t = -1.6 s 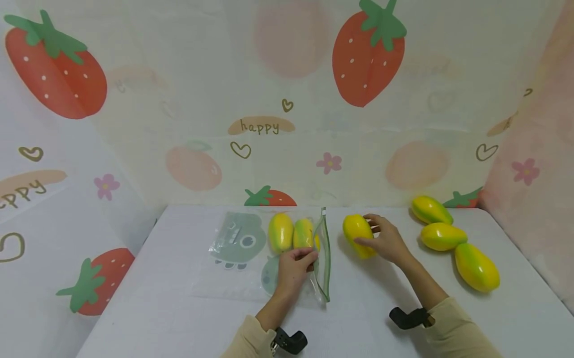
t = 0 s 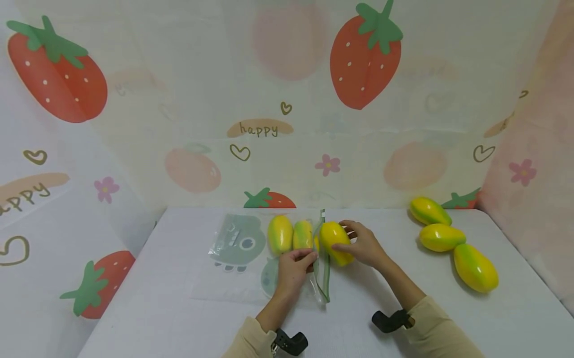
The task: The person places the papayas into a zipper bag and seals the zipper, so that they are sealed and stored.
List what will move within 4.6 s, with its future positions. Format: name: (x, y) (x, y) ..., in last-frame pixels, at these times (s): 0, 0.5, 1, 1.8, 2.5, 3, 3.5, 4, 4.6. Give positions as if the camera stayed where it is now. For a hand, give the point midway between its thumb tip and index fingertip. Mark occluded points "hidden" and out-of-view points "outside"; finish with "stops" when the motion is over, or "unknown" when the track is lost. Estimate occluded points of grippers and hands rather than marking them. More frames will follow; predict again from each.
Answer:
yellow-green papaya: (336, 243) (333, 246) (330, 248) (320, 244) (309, 235) (298, 234) stops
yellow-green papaya: (280, 235) (279, 234) (273, 234) (265, 235) (257, 235) (248, 236) stops
yellow-green papaya: (304, 238) (302, 239) (297, 241) (288, 241) (283, 240) (272, 239) stops
right hand: (328, 231) (326, 233) (319, 234) (318, 236) (313, 233) (309, 233) (313, 235) (333, 225) (372, 225)

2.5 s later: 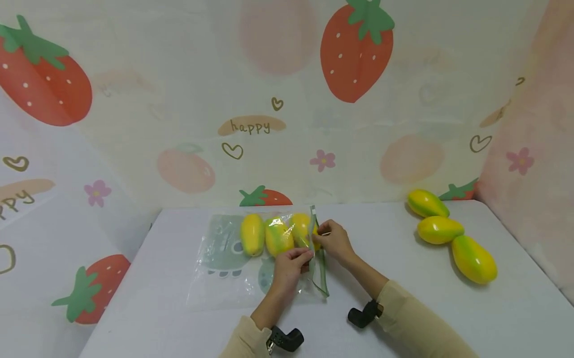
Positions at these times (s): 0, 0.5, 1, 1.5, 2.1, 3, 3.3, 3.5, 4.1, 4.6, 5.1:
yellow-green papaya: (279, 239) (268, 238) stops
right hand: (309, 230) (306, 231) (310, 232) (330, 222) (369, 221) (431, 225) (447, 232) (451, 231) (458, 246) (457, 253) (460, 255)

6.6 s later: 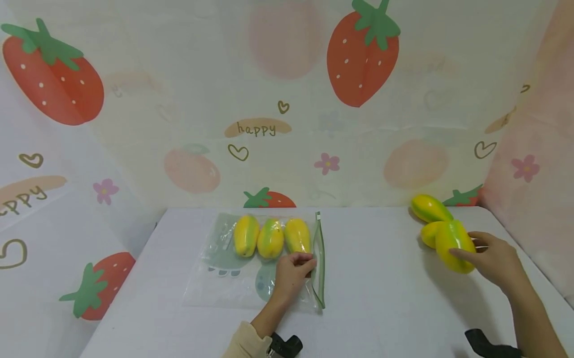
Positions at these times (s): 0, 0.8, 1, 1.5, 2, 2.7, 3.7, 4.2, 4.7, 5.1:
yellow-green papaya: (297, 237) (297, 237) (297, 237) (297, 237) (297, 237) (297, 237) (283, 235) (278, 236) (272, 237) (273, 238)
yellow-green papaya: (456, 246) (409, 239) (397, 238) (372, 240) (353, 245) (330, 251) (309, 241) (302, 236) stops
yellow-green papaya: (247, 236) (247, 236) (247, 236) (247, 236) (247, 236) (247, 236) (233, 238) (227, 238) (222, 238) (221, 239)
yellow-green papaya: (271, 239) (271, 239) (271, 239) (271, 239) (271, 239) (271, 239) (258, 239) (252, 239) (247, 239) (247, 239)
right hand: (445, 238) (400, 231) (388, 229) (365, 231) (347, 236) (322, 242) (312, 235) (311, 236) (310, 235) (318, 231)

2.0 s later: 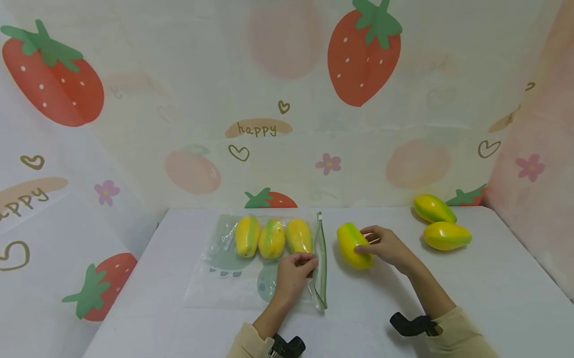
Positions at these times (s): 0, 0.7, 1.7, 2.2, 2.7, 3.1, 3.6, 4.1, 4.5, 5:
yellow-green papaya: (299, 238) (299, 238) (284, 236) (279, 237) (273, 238) stops
yellow-green papaya: (354, 246) (331, 252) (310, 241) (303, 237) stops
yellow-green papaya: (248, 237) (248, 237) (234, 239) (228, 239) (222, 239) stops
yellow-green papaya: (272, 239) (272, 239) (259, 240) (253, 239) (248, 239) stops
right hand: (348, 236) (323, 242) (314, 236) (312, 236) (311, 236) (319, 232) (335, 229) (355, 222) (373, 218) (400, 214)

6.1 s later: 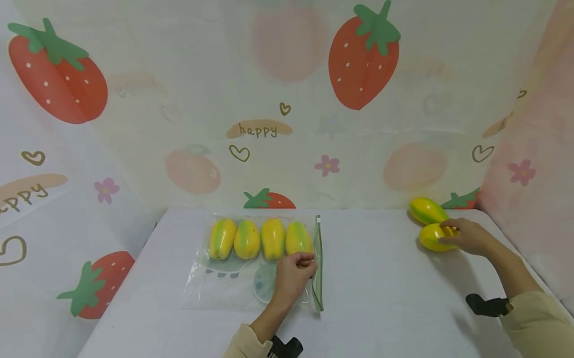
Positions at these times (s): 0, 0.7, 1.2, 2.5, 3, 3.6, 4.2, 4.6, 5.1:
yellow-green papaya: (441, 237) (436, 235) (436, 236) (397, 249) (374, 255) (347, 262) (334, 274) (328, 282) (326, 281)
right hand: (425, 230) (425, 232) (425, 233) (385, 241) (365, 247) (338, 255) (323, 263) (315, 270) (319, 270)

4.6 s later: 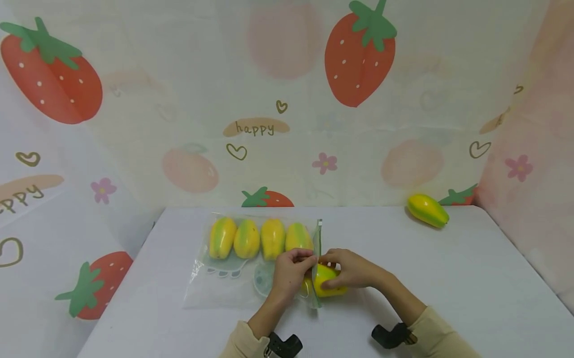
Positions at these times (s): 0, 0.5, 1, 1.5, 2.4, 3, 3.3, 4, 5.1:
yellow-green papaya: (326, 279) (324, 278) (320, 278) (312, 280) (292, 283) stops
right hand: (313, 268) (317, 268) (313, 268) (308, 268) (317, 262) (343, 240) (357, 229) (384, 207) (412, 199)

